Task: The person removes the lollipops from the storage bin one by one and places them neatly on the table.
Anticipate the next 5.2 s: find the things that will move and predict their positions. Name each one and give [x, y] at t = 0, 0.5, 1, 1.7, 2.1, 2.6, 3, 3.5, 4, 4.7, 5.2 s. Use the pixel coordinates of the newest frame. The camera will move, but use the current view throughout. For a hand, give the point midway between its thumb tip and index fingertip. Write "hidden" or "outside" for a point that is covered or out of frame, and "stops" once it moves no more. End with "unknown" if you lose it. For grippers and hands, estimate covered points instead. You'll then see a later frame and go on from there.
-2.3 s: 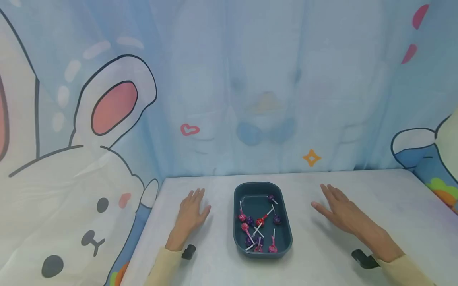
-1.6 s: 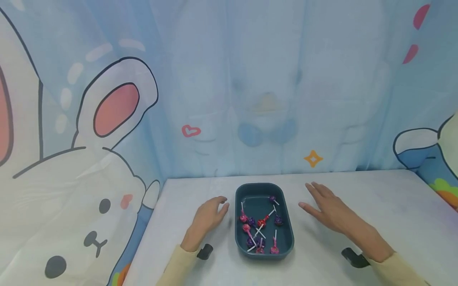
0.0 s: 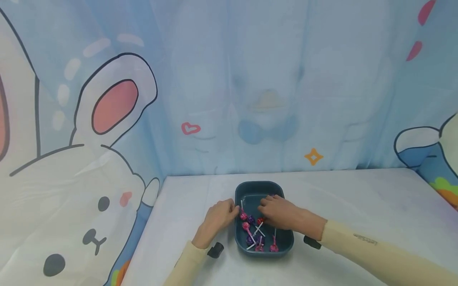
red lollipop: [260, 222] [260, 221] hidden hidden [261, 214] [264, 207] [271, 202] [288, 191] [302, 202] [300, 210] [300, 210]
right hand: [273, 214] [272, 217] [271, 219] [272, 217] [272, 212] [275, 206] [283, 203] [300, 194] [313, 204] [312, 211] [307, 200]

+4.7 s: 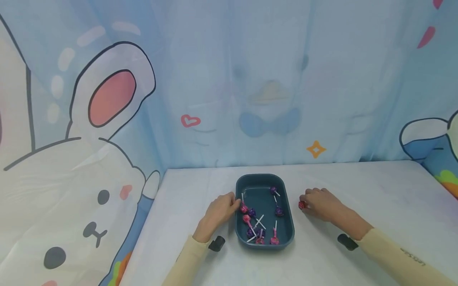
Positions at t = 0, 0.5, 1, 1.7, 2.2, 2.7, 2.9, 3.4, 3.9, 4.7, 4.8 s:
purple lollipop: [252, 213] [252, 213] [252, 213] [252, 213] [252, 213] [252, 213] [252, 213] [252, 213] [252, 212] [254, 206] [255, 203]
right hand: [313, 205] [309, 194] [307, 186] [300, 183] [288, 183] [274, 191] [270, 195] [264, 205] [263, 211] [267, 206] [267, 204]

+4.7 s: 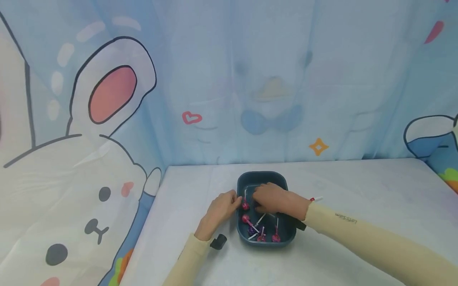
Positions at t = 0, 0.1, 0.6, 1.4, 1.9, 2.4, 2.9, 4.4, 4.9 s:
purple lollipop: [255, 204] [257, 201] [260, 192] [281, 178] [299, 179] [315, 196] [319, 206] stops
right hand: [268, 204] [269, 202] [272, 195] [293, 182] [309, 184] [324, 199] [329, 208] [329, 194] [324, 190]

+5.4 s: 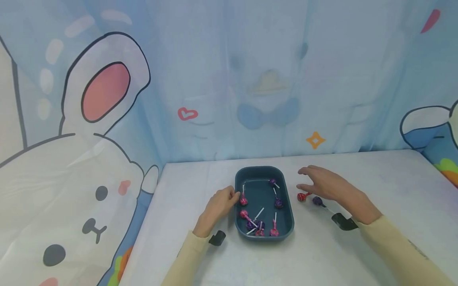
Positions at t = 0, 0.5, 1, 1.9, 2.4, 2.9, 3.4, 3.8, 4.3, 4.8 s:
pink lollipop: [243, 201] [243, 201] [243, 201] [243, 201] [243, 201] [244, 201] [244, 200] [244, 200] [247, 197] [251, 196]
right hand: [309, 181] [296, 178] [281, 178] [263, 190] [260, 197] [257, 201] [256, 201] [256, 200] [259, 198] [264, 196]

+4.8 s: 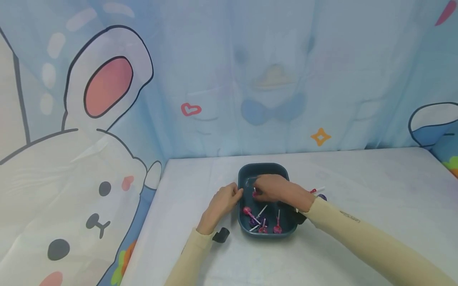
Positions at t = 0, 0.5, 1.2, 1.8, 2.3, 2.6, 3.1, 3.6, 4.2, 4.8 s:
pink lollipop: [255, 193] [262, 189] [276, 184] [292, 180] [311, 182] [320, 185] [328, 190] stops
right hand: [267, 193] [274, 191] [287, 186] [303, 183] [320, 183] [329, 186] [336, 192] [336, 194] [332, 181] [324, 171]

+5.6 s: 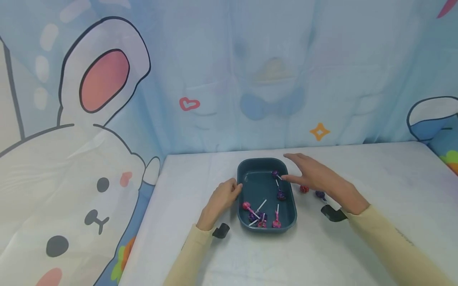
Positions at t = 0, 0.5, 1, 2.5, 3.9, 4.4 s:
pink lollipop: [247, 207] [247, 207] [247, 207] [250, 198] [280, 172] [301, 172]
right hand: [294, 167] [273, 174] [263, 189] [262, 197] [289, 176] [309, 173]

